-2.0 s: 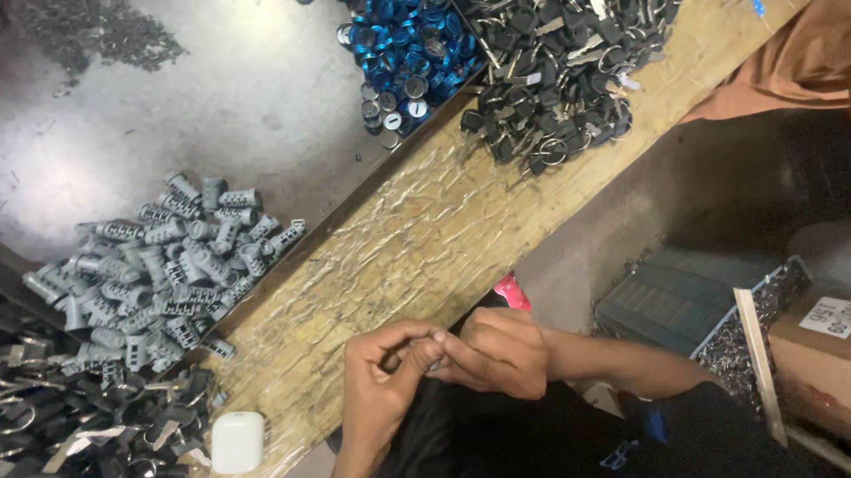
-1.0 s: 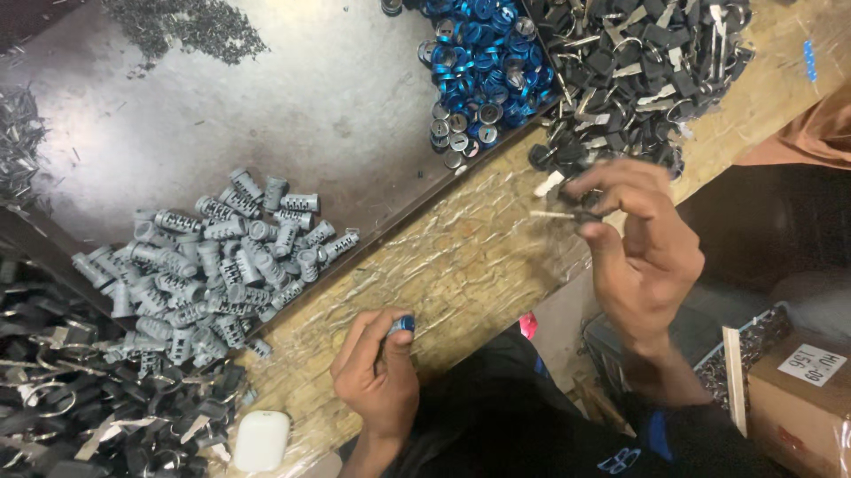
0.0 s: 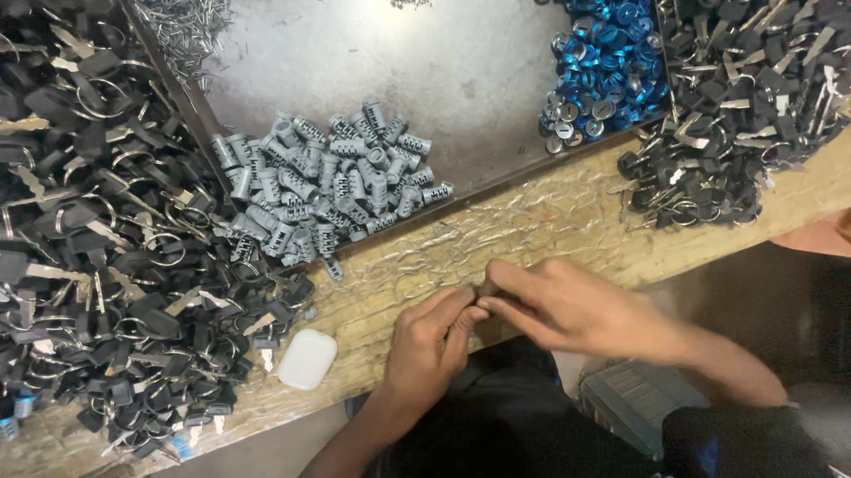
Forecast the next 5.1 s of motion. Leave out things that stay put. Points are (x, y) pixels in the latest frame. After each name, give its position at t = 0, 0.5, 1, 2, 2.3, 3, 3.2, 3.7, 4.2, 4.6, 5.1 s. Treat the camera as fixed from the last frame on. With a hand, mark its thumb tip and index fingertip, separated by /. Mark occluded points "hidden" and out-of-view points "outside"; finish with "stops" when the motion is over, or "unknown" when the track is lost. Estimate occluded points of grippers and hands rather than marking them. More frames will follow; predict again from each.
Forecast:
left hand: (477, 308)/(475, 289) (473, 300)/(470, 300) (465, 290)/(461, 281) (469, 295)/(464, 290) (465, 296)/(465, 296) (489, 314)/(490, 315) (490, 314)/(492, 313) (481, 291)/(480, 294) (499, 304)/(491, 298) (487, 296)/(481, 291) (464, 303)/(478, 299)

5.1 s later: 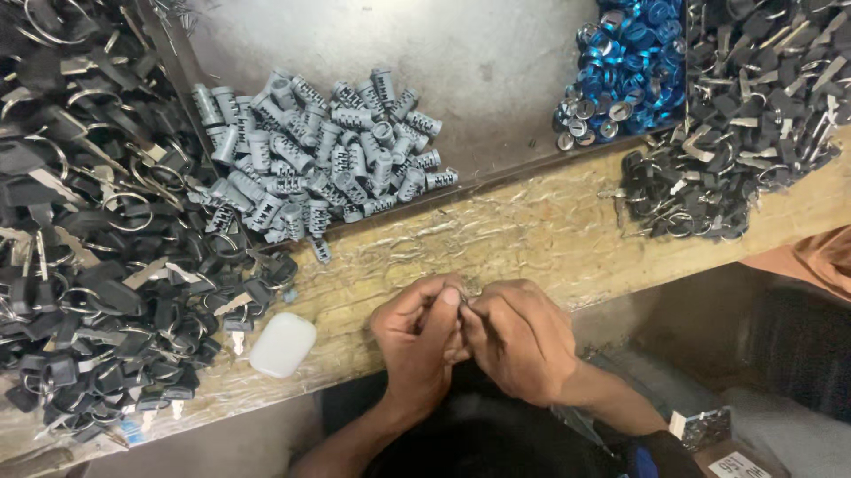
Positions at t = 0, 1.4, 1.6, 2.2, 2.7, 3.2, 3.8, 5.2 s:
grey lock cylinder: hidden hidden hidden hidden (540, 169) (503, 314) (489, 316) (461, 295)
left hand: (451, 296)/(466, 293) (456, 304)/(465, 300) (461, 309)/(467, 301) (444, 301)/(448, 300) (443, 286)/(457, 293) (478, 311)/(485, 328) (475, 315)/(474, 321) (449, 293)/(455, 286)
right hand: (464, 304)/(475, 302) (460, 313)/(474, 285) (468, 318)/(471, 293) (415, 205)/(420, 155) (534, 187)/(545, 165) (510, 317)/(510, 296) (501, 311)/(490, 297) (614, 28)/(618, 5)

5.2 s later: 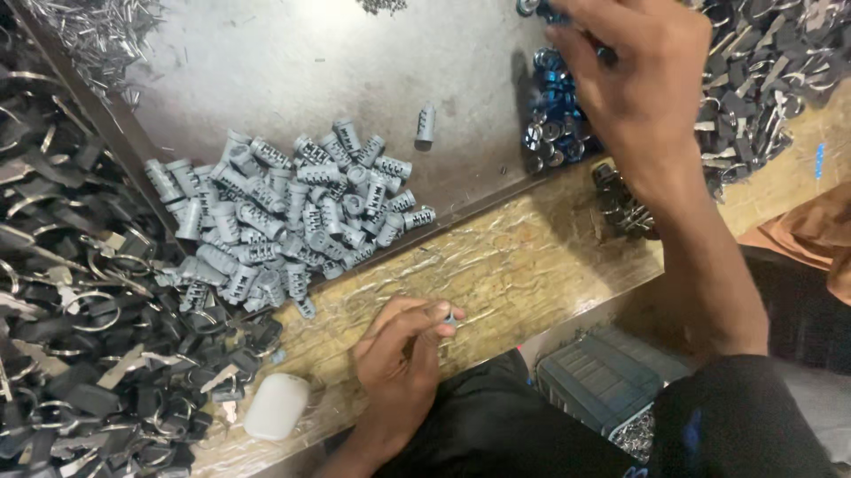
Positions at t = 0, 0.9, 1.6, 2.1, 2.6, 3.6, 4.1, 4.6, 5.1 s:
grey lock cylinder: (448, 319) (433, 324) (499, 364) (465, 323) (464, 339) (454, 305) (443, 294) stops
blue metal cap: hidden (471, 256) (504, 361) (470, 320) (471, 336) (459, 303) (456, 292) stops
black-headed keys on a ring: hidden hidden hidden (631, 200) (541, 300) (474, 290) stops
left hand: (436, 317)/(441, 310) (428, 331)/(428, 317) (479, 344)/(492, 334) (451, 326)/(452, 316) (460, 337)/(462, 323) (456, 315)/(457, 297) (456, 316)/(445, 296) (444, 324)/(449, 310) (444, 324)/(452, 316)
right hand: (565, 45)/(565, 23) (485, 262)/(480, 247) (472, 381)/(482, 356) (632, 205)/(651, 195) (549, 306)/(545, 274) (489, 288)/(489, 278) outside (491, 288)/(481, 280) (473, 262)/(461, 245)

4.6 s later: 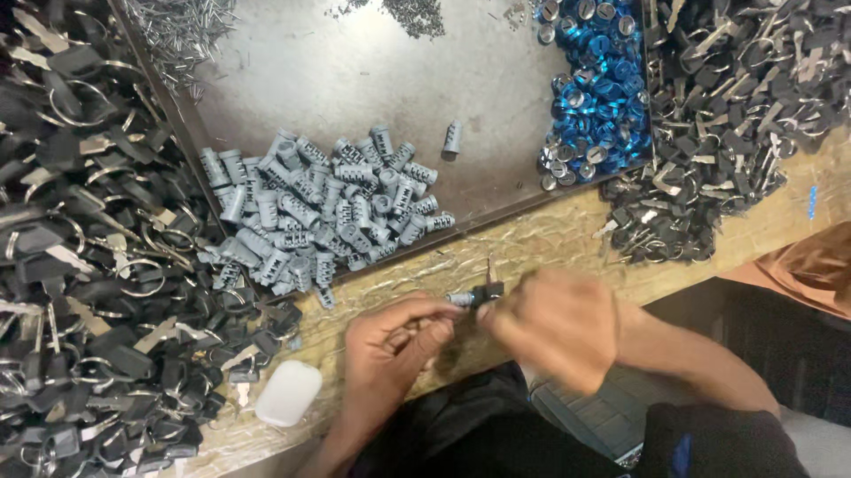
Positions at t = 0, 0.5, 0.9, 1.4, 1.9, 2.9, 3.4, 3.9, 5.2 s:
left hand: (452, 332)/(458, 319) (452, 331)/(460, 324) (461, 326)/(455, 318) (436, 315)/(438, 316) (441, 314)/(437, 318) (446, 316)/(442, 320) (449, 341)/(453, 344) (468, 351)/(467, 354) (432, 313)/(431, 316)
right hand: (502, 297)/(494, 288) (486, 271)/(477, 254) (473, 65)/(456, 51) (493, 78)/(482, 66) (457, 59)/(456, 49) (495, 72)/(470, 62) (485, 351)/(477, 338) (488, 355)/(483, 351) (515, 70)/(511, 59)

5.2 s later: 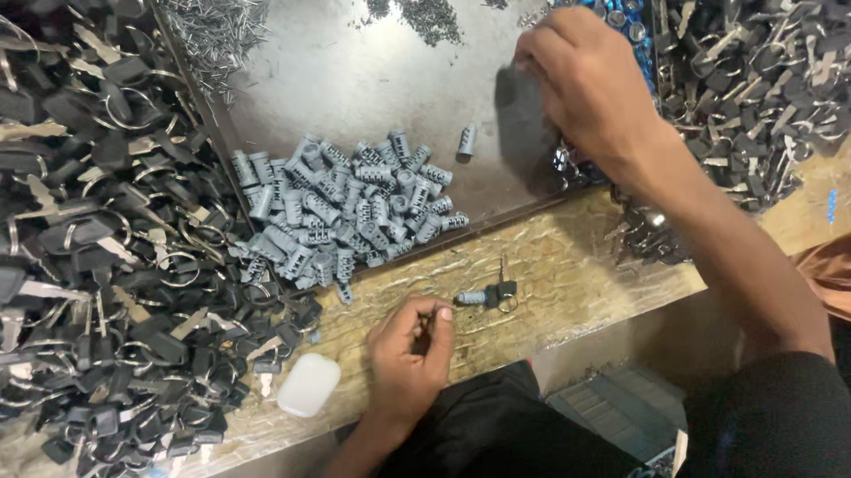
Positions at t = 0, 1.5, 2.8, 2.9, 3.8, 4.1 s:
grey lock cylinder: (467, 141) (467, 141) (499, 359) (498, 365) (455, 329) (450, 323)
left hand: (445, 313)/(445, 315) (455, 322)/(460, 323) (481, 351)/(487, 359) (478, 355)/(480, 363) (450, 334)/(448, 326) (449, 329)/(451, 320)
right hand: (528, 76)/(524, 65) (496, 206)/(481, 184) (510, 349)/(493, 336) (506, 352)/(489, 338) (589, 112)/(597, 103) unknown

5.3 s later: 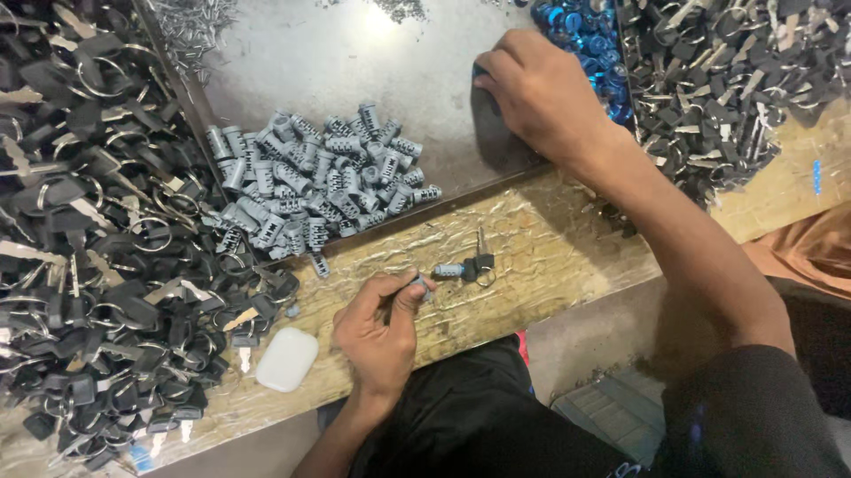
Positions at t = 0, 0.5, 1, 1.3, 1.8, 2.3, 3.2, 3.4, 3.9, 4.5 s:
grey lock cylinder: (448, 271) (448, 271) (448, 271) (448, 271) (480, 330) (509, 386) hidden hidden hidden hidden
grey lock cylinder: (423, 285) (478, 360) (473, 358) (416, 325) (412, 319) (434, 344) hidden hidden hidden hidden
black-headed keys on a ring: (480, 266) (480, 266) (480, 266) (481, 269) (458, 320) (463, 339) hidden hidden hidden hidden
blue metal cap: (477, 69) (482, 346) (476, 356) (421, 324) (418, 319) (440, 342) hidden hidden hidden hidden
left hand: (417, 284)/(414, 279) (481, 350)/(471, 349) (488, 346)/(490, 328) (421, 327)/(427, 320) (417, 321)/(428, 315) (437, 346)/(433, 328) (456, 310)/(452, 295) (468, 315)/(462, 301) (455, 307)/(468, 300) (441, 295)/(443, 295)
right hand: (485, 87)/(483, 66) (484, 353)/(488, 334) (475, 363)/(484, 357) (490, 293)/(494, 262) (468, 323)/(473, 322) (463, 330)/(470, 343) outside (515, 17)/(515, 10) (467, 290)/(468, 282) (448, 65)/(445, 46)

